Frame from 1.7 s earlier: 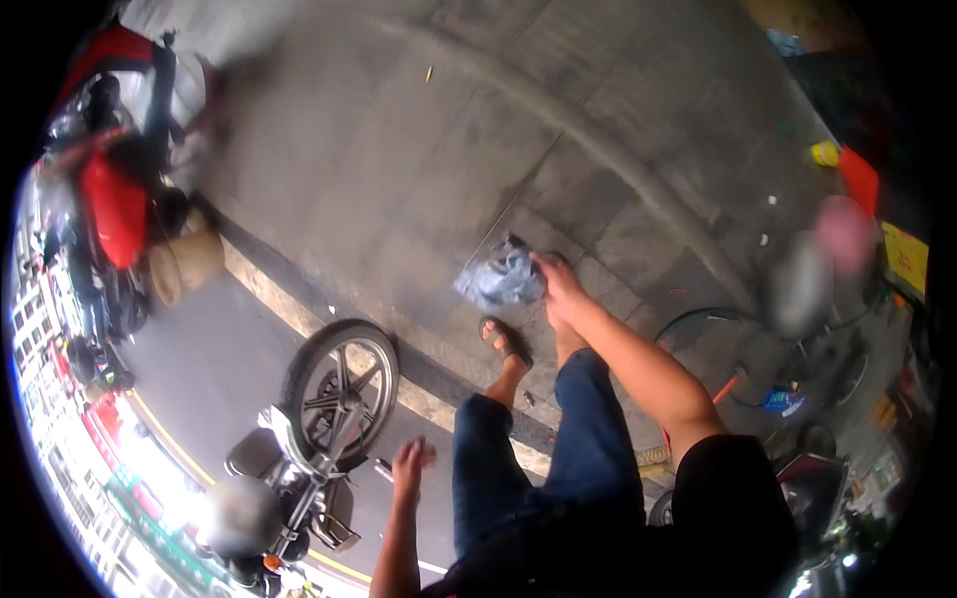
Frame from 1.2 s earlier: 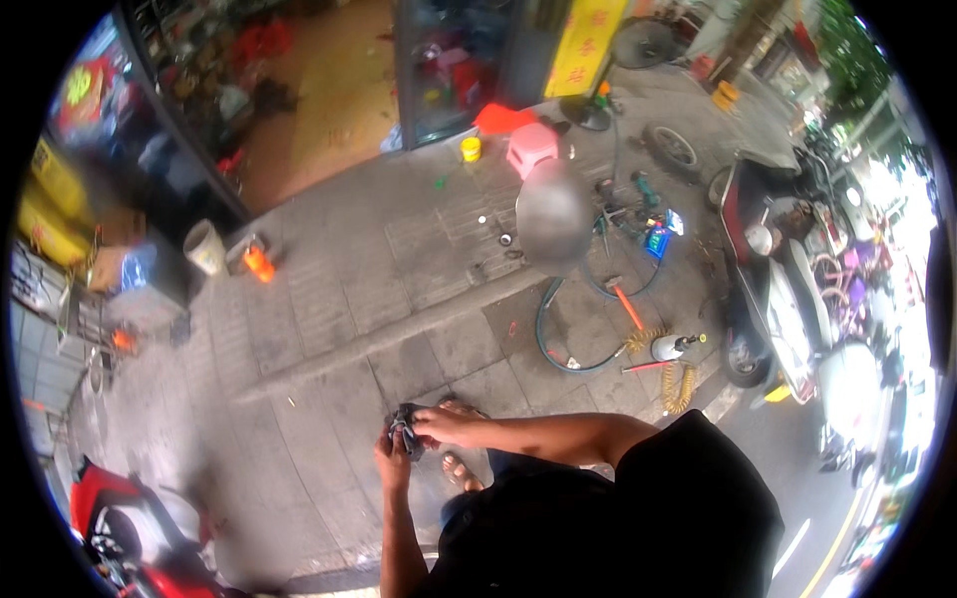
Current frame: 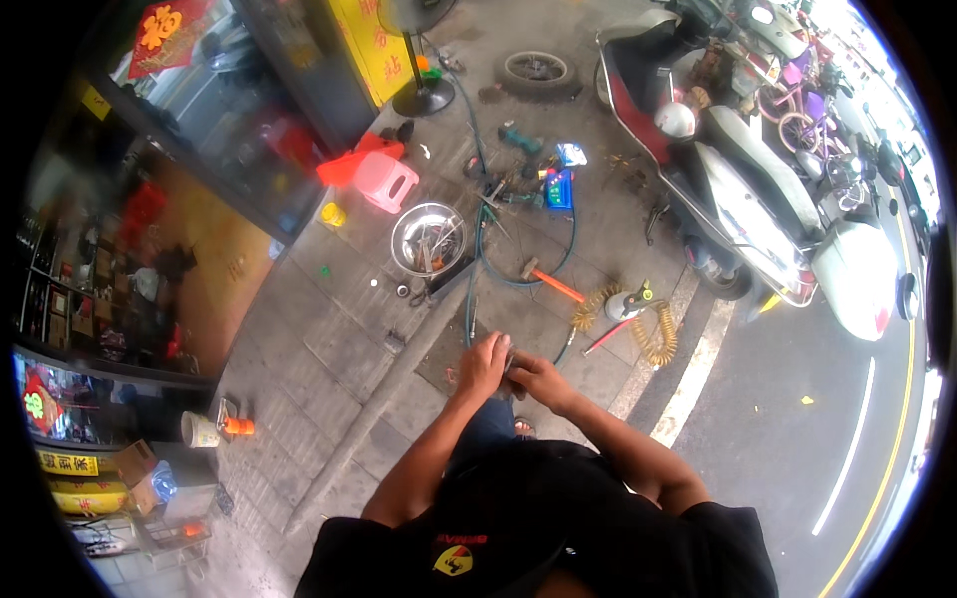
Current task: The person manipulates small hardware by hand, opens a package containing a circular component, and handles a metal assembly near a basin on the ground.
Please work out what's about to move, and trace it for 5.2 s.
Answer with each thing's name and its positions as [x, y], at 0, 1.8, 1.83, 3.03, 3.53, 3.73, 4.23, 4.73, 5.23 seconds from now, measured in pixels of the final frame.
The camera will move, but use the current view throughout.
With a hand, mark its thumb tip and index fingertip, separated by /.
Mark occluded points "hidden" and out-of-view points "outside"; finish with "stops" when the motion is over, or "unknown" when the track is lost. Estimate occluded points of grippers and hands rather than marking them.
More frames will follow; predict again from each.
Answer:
grey-blue cloth rag: [510, 377] [619, 203] [620, 202] [558, 158] [571, 171] [579, 165] [582, 157] [605, 152] [637, 192]
left hand: [505, 338]/[504, 340] [602, 93]/[602, 108] [602, 92]/[602, 106] [565, 63]/[563, 64] [582, 67]/[580, 71] [584, 65]/[578, 78] [596, 55]/[589, 71] [586, 66]/[590, 79] [578, 128]/[575, 133]
right hand: [510, 372]/[499, 369] [597, 109]/[595, 119] [598, 107]/[595, 116] [578, 87]/[573, 92] [576, 89]/[576, 96] [577, 87]/[578, 95] [587, 61]/[585, 68] [630, 70]/[619, 75] [641, 120]/[636, 126]

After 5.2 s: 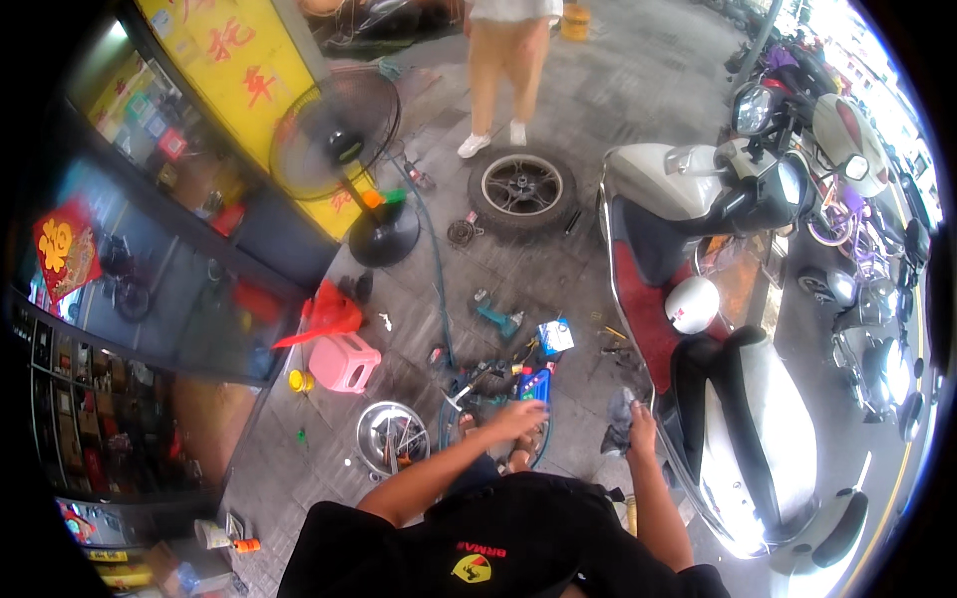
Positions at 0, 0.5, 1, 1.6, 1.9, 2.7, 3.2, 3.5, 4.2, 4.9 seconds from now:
grey-blue cloth rag: [619, 422] [639, 437] [653, 423] [618, 466] [603, 467] stops
left hand: [542, 416]/[541, 406] [400, 461]/[405, 462] [415, 440]/[421, 438] [386, 452]/[391, 456] [391, 440]/[398, 442] [505, 379]/[521, 377] [458, 381]/[463, 375] [493, 412]/[498, 415] [550, 461]/[550, 459] [491, 387]/[488, 387]
right hand: [633, 402]/[623, 406] [640, 429]/[639, 429] [648, 419]/[647, 420] [631, 421]/[629, 420] [579, 437]/[579, 437] [497, 397]/[490, 380] [606, 385]/[607, 391] [598, 380]/[599, 381] [589, 373]/[591, 371] [553, 352]/[558, 360]

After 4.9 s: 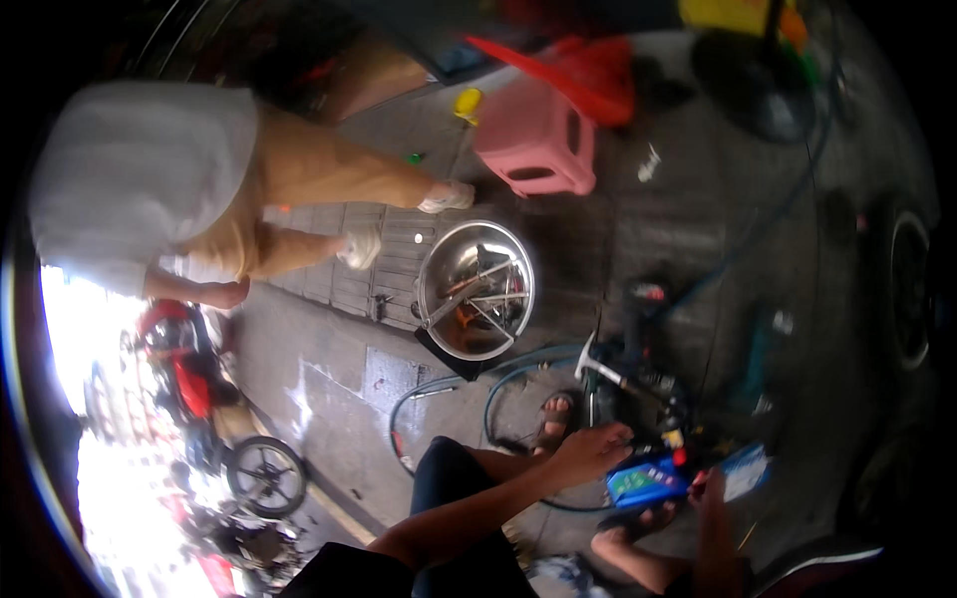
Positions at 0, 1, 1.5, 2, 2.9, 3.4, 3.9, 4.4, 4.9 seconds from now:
small red cardboard box: [698, 483] [653, 379] [670, 385] [585, 395] [628, 389] [607, 413] [525, 392] [521, 404] hidden
small clear plastic bag: hidden hidden hidden hidden hidden hidden hidden [559, 401] [562, 359]
left hand: [628, 454]/[628, 439] [643, 401]/[646, 368] [658, 413]/[653, 379] [604, 435]/[567, 383] [611, 410]/[613, 395] [611, 458]/[605, 417] [544, 424]/[535, 409] [532, 410]/[528, 384] [550, 370]/[540, 350]
right hand: [712, 461]/[702, 474] [676, 364]/[663, 343] [684, 367]/[681, 340] [591, 421]/[598, 392] [630, 378]/[626, 362] [638, 384]/[619, 365] [566, 377]/[538, 379] [593, 359]/[532, 363] [573, 364]/[569, 333]

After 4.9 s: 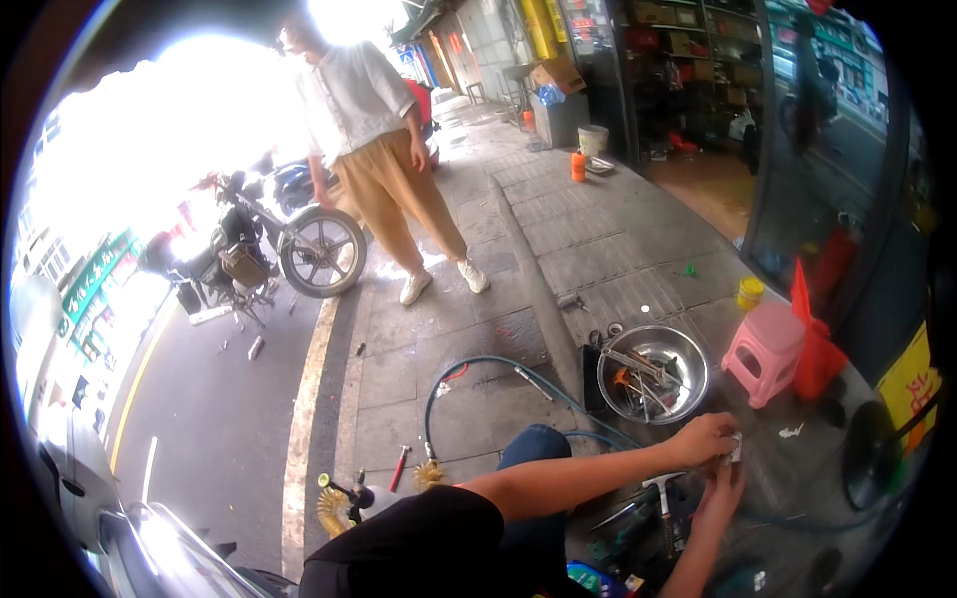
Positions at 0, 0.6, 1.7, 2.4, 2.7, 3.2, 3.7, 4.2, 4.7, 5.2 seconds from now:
small red cardboard box: hidden hidden hidden [708, 410] [698, 423] [696, 436] [693, 449] [727, 433] [700, 428] [691, 416]
round metal bearing: hidden hidden [717, 451] [709, 440] [702, 441] [692, 457] [702, 460] [685, 509] [629, 578] hidden
small clear plastic bag: [733, 447] hidden [723, 442] [717, 437] [707, 438] [697, 453] [708, 449] [721, 467] [716, 439] [718, 424]
left hand: [735, 442]/[737, 429] [754, 455]/[753, 450] [726, 430]/[728, 429] [727, 421]/[726, 416] [715, 433]/[710, 429] [716, 435]/[701, 441] [709, 460]/[703, 446] [742, 451]/[754, 440] [742, 401]/[749, 400] [728, 393]/[733, 384]
right hand: [733, 455]/[735, 444] [772, 458]/[770, 451] [747, 437]/[746, 446] [742, 433]/[727, 424] [718, 441]/[706, 431] [717, 446]/[706, 436] [723, 450]/[719, 450] [696, 492]/[686, 489] [620, 596]/[626, 585] [592, 571]/[601, 564]

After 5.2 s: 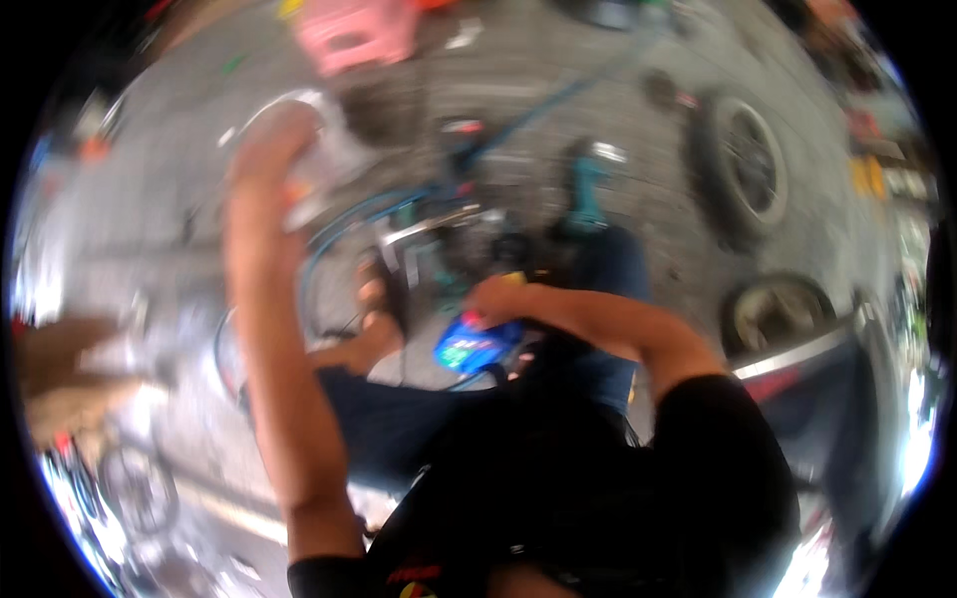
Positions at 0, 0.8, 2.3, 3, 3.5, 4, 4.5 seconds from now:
blue oil bottle with red cap: [477, 344] [792, 388] hidden hidden hidden hidden [774, 492]
small red cardboard box: [296, 194] [384, 134] hidden hidden hidden hidden hidden
small clear plastic bag: [338, 152] [418, 126] hidden hidden hidden hidden hidden
small yellow and blue box: [514, 280] [514, 280] hidden [484, 156] [468, 179] [479, 193] [451, 231]
left hand: [294, 123]/[304, 101] [413, 101]/[425, 87] [497, 181]/[516, 166] [456, 177]/[442, 156] [495, 244]/[480, 160] [483, 247]/[463, 185] [479, 262]/[458, 207]
right hand: [481, 329]/[477, 312] [806, 406]/[817, 405] [556, 289]/[551, 260] [496, 165]/[495, 145] [488, 196]/[462, 184] [485, 198]/[473, 189] [493, 241]/[481, 234]

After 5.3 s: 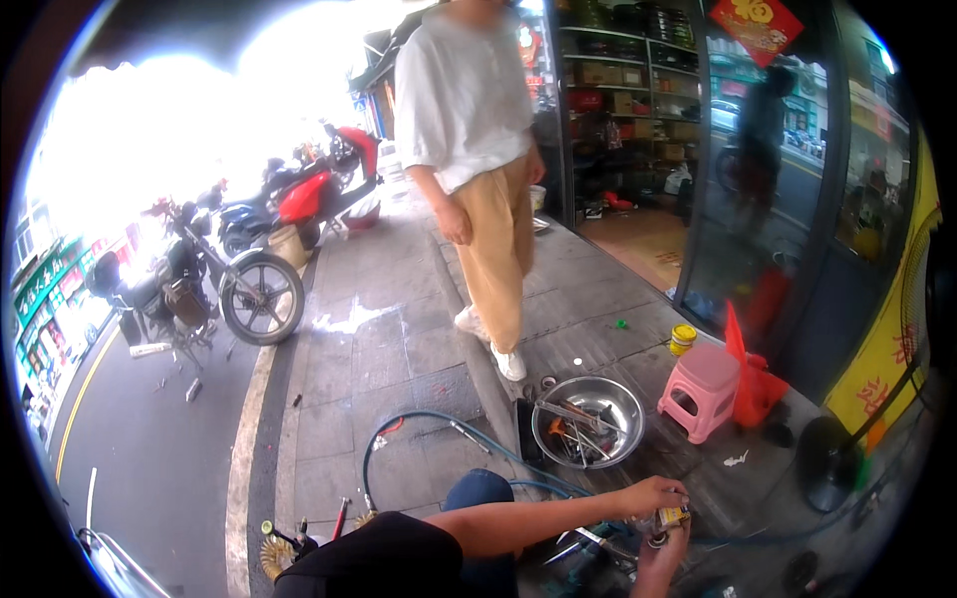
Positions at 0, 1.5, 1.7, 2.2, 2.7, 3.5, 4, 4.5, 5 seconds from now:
round metal bearing: [658, 538] hidden [650, 552] [663, 548] [655, 553] [643, 552] [643, 571] [615, 584] hidden
small yellow and blue box: [673, 516] [692, 530] [699, 510] [700, 514] [701, 517] hidden hidden hidden hidden
left hand: [684, 502]/[687, 498] [690, 548]/[696, 526] [693, 523]/[696, 500] [700, 523]/[701, 500] [693, 535]/[693, 513] [678, 534]/[679, 514] [677, 556]/[680, 536] [646, 571]/[651, 550] [679, 514]/[682, 495]
right hand: [685, 516]/[682, 502] [687, 529]/[674, 520] [684, 529]/[667, 522] [685, 526]/[678, 522] [671, 532]/[670, 523] [643, 531]/[641, 530] [660, 550]/[656, 547] [636, 562]/[629, 559] [690, 524]/[685, 524]

